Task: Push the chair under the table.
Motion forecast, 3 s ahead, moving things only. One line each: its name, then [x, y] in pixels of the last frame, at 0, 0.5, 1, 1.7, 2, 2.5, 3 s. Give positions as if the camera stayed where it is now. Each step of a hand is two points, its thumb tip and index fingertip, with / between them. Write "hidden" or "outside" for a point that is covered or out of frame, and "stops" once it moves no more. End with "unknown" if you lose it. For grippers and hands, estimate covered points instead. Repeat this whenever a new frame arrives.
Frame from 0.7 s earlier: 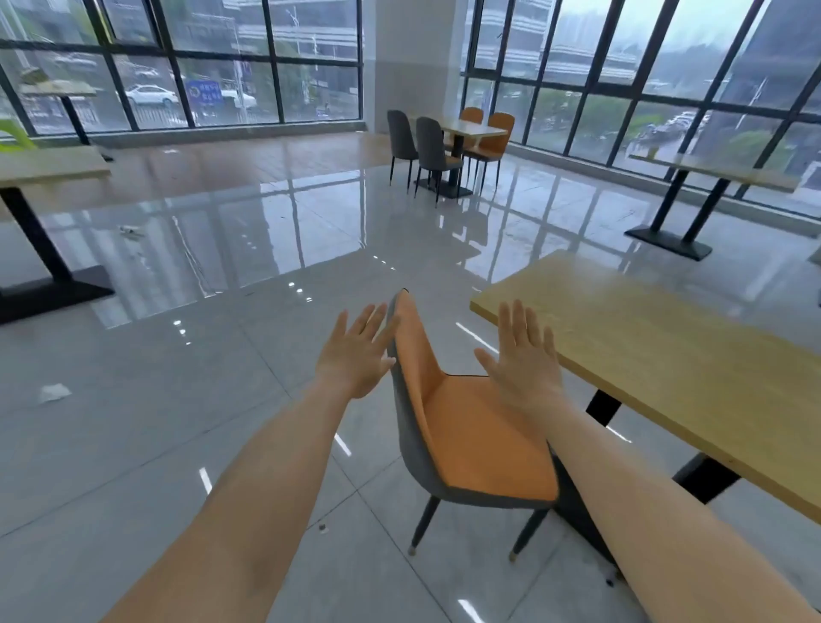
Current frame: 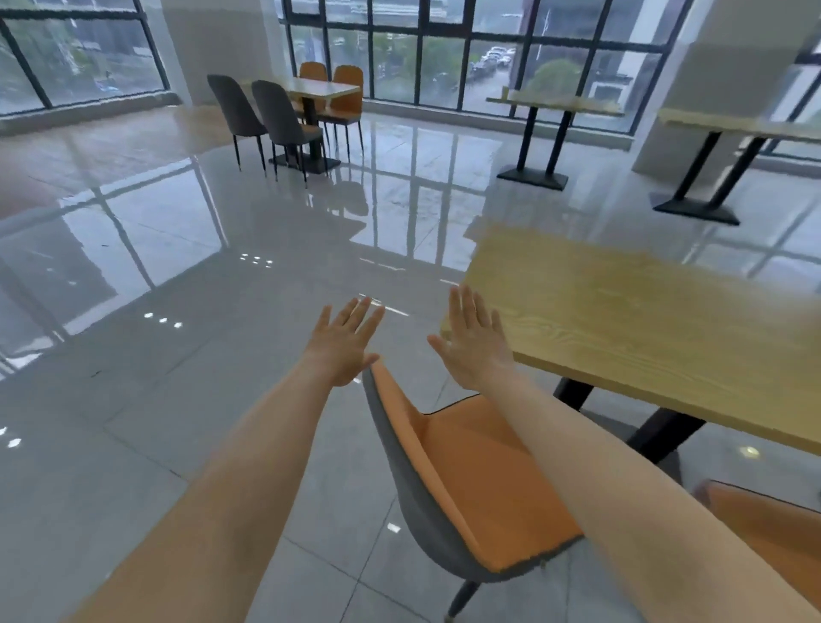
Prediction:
orange and gray chair: [464, 482] [464, 482] [470, 481] [487, 482] [496, 484] [510, 493] [518, 500]
left hand: [379, 347]/[378, 300] [377, 409]/[412, 361] [378, 421]/[396, 401] [411, 449]/[409, 438] [452, 489]/[448, 477] [493, 525]/[484, 506] [507, 545]/[504, 520]
right hand: [431, 332]/[455, 286] [405, 404]/[456, 381] [398, 479]/[444, 450] [466, 520]/[477, 490] [537, 550]/[535, 521] [592, 583]/[583, 548] [620, 599]/[624, 567]

